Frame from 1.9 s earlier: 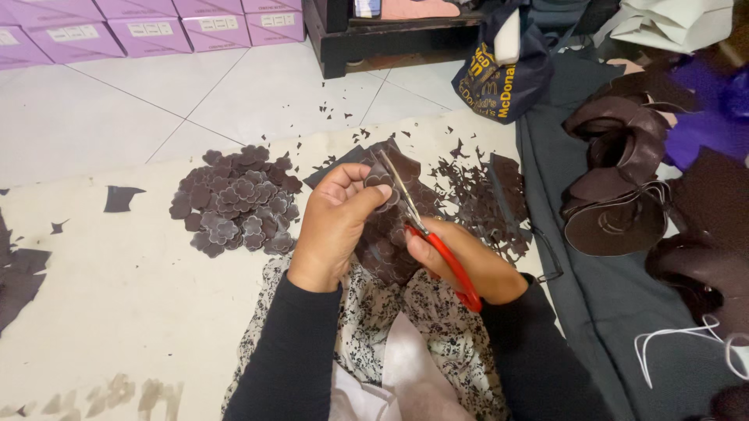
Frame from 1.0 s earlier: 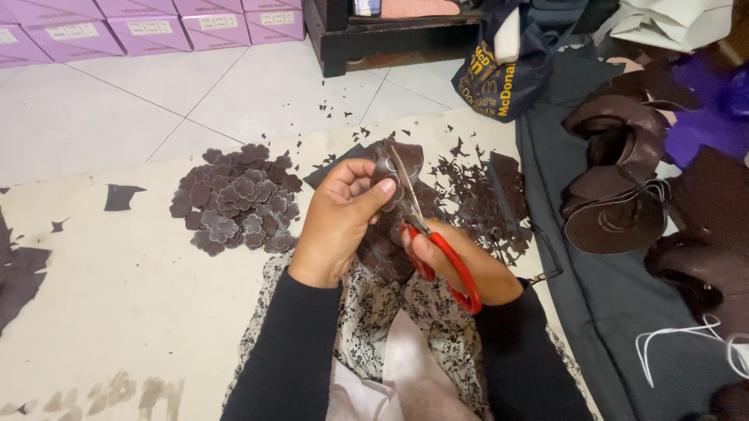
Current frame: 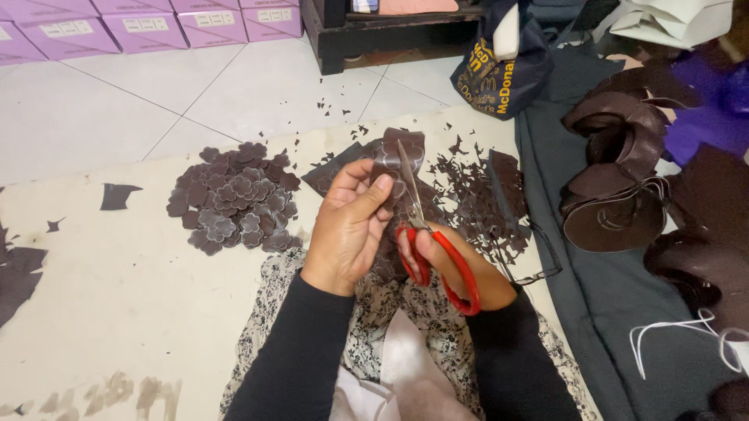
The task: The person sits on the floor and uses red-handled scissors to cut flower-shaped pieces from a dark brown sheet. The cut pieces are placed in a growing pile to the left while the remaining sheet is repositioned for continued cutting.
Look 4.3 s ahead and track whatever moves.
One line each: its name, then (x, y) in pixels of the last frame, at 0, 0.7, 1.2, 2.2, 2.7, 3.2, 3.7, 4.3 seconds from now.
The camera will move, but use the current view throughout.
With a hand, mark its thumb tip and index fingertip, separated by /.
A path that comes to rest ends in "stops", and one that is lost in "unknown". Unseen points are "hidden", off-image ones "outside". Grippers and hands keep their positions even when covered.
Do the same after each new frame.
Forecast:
dark brown strip with flower outlines: (400, 158) (394, 137) (407, 150) (402, 169) (396, 162) (401, 174) (403, 157) (425, 211)
left hand: (384, 179)/(377, 166) (386, 178)/(383, 167) (392, 187)/(388, 178) (392, 190)/(385, 184) (388, 188)/(380, 183) (394, 195)/(387, 188) (389, 191)/(380, 186) (382, 191)/(377, 182)
right hand: (422, 230)/(411, 263) (425, 226)/(420, 273) (428, 243)/(419, 275) (408, 248)/(410, 266) (402, 235)/(411, 265) (409, 240)/(406, 264) (400, 236)/(410, 256) (402, 244)/(417, 266)

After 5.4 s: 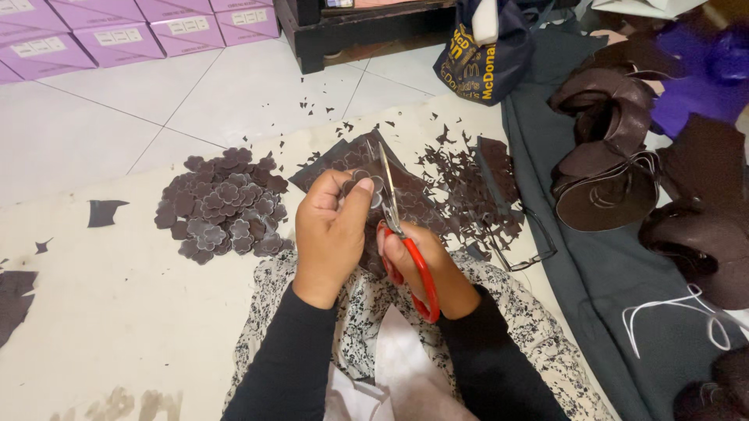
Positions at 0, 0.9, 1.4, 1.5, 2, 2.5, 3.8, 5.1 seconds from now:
brown flower-shaped cutout: (365, 192) (363, 185) (356, 176) (361, 178) (364, 182) (364, 184) (360, 185) (369, 198)
right hand: (386, 236)/(387, 258) (388, 235)/(393, 264) (382, 242)/(379, 263) (382, 241)/(383, 261) (389, 241)/(386, 264) (391, 246)/(392, 264) (391, 247)/(402, 268) (391, 238)/(395, 269)

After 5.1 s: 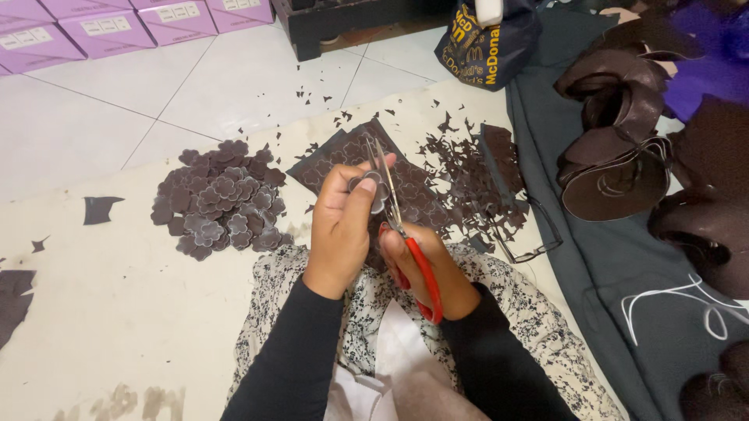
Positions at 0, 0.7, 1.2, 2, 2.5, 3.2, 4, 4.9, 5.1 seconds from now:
red-handled scissors: (399, 230) (406, 240) (462, 208) (445, 198) (441, 168) (464, 180) (392, 225) stops
dark brown strip with flower outlines: (410, 205) (410, 205) (410, 205) (410, 205) (366, 196) (424, 208) (382, 208) stops
brown flower-shaped cutout: (369, 192) (350, 204) (360, 205) hidden hidden hidden hidden hidden hidden
left hand: (367, 181)/(374, 188) (351, 193)/(353, 201) (356, 195)/(362, 201) (382, 225)/(362, 186) (363, 193)/(372, 165) (381, 216)/(378, 208) (348, 184)/(354, 177) (356, 183)/(361, 188) (357, 183)/(363, 187)
right hand: (392, 233)/(396, 264) (396, 252)/(417, 269) (411, 243)/(436, 234) (414, 210)/(417, 205) (397, 178)/(402, 185) (416, 190)/(426, 187) (369, 238)/(375, 241) (369, 237)/(376, 247) (375, 232)/(377, 252)

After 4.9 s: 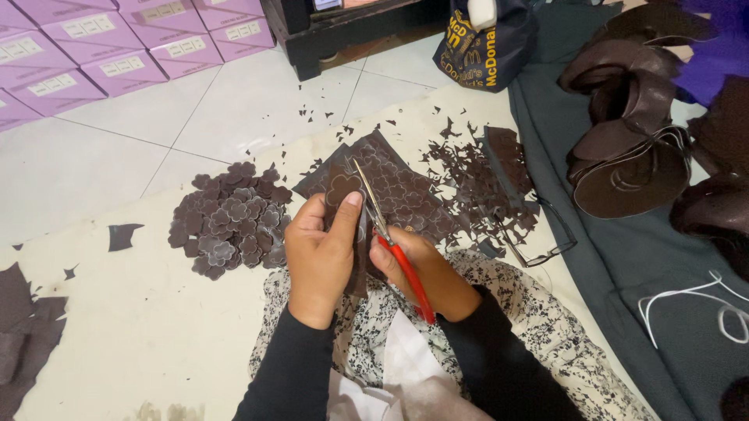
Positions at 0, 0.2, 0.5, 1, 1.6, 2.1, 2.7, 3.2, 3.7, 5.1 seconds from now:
dark brown strip with flower outlines: (348, 229) (351, 232) (350, 235) (330, 246) (336, 248) (360, 255) (355, 250) (349, 251) (350, 253) (284, 222)
left hand: (353, 198)/(360, 201) (355, 197)/(361, 201) (351, 199)/(359, 200) (341, 207)/(348, 206) (345, 204)/(351, 206) (356, 205)/(360, 206) (348, 201)/(357, 196) (351, 201)/(355, 196) (350, 199)/(354, 194) (335, 193)/(339, 191)
right hand: (371, 249)/(380, 258) (376, 244)/(381, 262) (375, 244)/(381, 259) (374, 254)/(392, 272) (370, 256)/(383, 265) (374, 244)/(383, 264) (377, 242)/(397, 264) (375, 249)/(394, 265) (376, 244)/(393, 267) (364, 243)/(372, 270)

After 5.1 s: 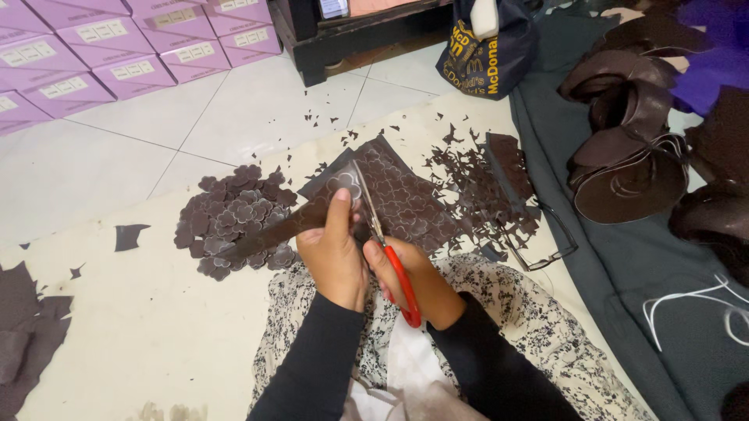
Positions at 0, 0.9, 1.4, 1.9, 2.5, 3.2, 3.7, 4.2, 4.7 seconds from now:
red-handled scissors: (383, 241) (385, 242) (387, 240) (381, 244) (386, 246) (390, 238) (388, 235) (395, 232) (386, 241)
dark brown strip with flower outlines: (293, 222) (280, 213) (277, 212) (269, 208) (274, 206) (307, 228) (316, 234) (308, 226) (296, 194)
left hand: (342, 195)/(345, 194) (337, 195)/(335, 194) (353, 202)/(353, 209) (347, 200)/(337, 226) (349, 204)/(346, 206) (356, 203)/(361, 203) (361, 198)/(371, 214) (362, 204)/(365, 203) (330, 197)/(329, 199)
right hand: (369, 245)/(377, 272) (370, 245)/(374, 266) (370, 248)/(381, 265) (364, 260)/(374, 268) (371, 252)/(388, 269) (374, 239)/(376, 260) (373, 234)/(375, 258) (383, 233)/(384, 259) (370, 243)/(387, 267)

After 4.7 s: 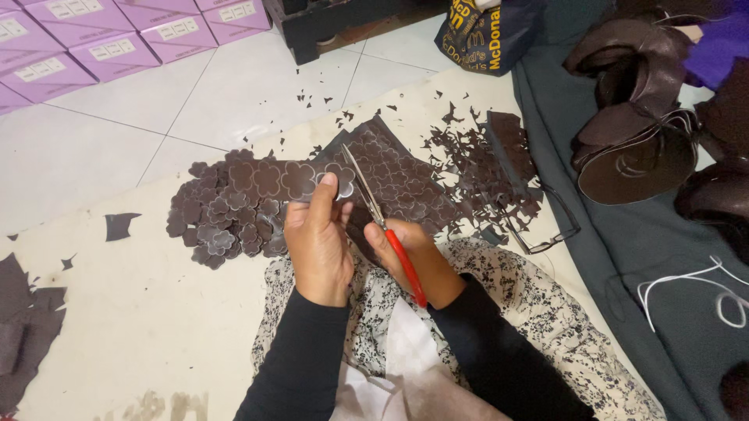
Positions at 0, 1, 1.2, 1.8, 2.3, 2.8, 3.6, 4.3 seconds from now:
dark brown strip with flower outlines: (289, 180) (279, 174) (283, 167) (309, 154) (306, 151) (308, 154) (290, 141) (300, 158)
left hand: (324, 182)/(324, 184) (339, 187)/(339, 179) (341, 194)/(339, 181) (351, 184)/(342, 172) (348, 185)/(340, 173) (351, 187)/(342, 172) (343, 192)/(334, 167) (351, 190)/(340, 170)
right hand: (366, 229)/(385, 253) (375, 236)/(388, 260) (373, 233)/(388, 258) (367, 236)/(383, 252) (373, 233)/(381, 253) (372, 235)/(386, 249) (378, 244)/(378, 258) (363, 224)/(364, 245)

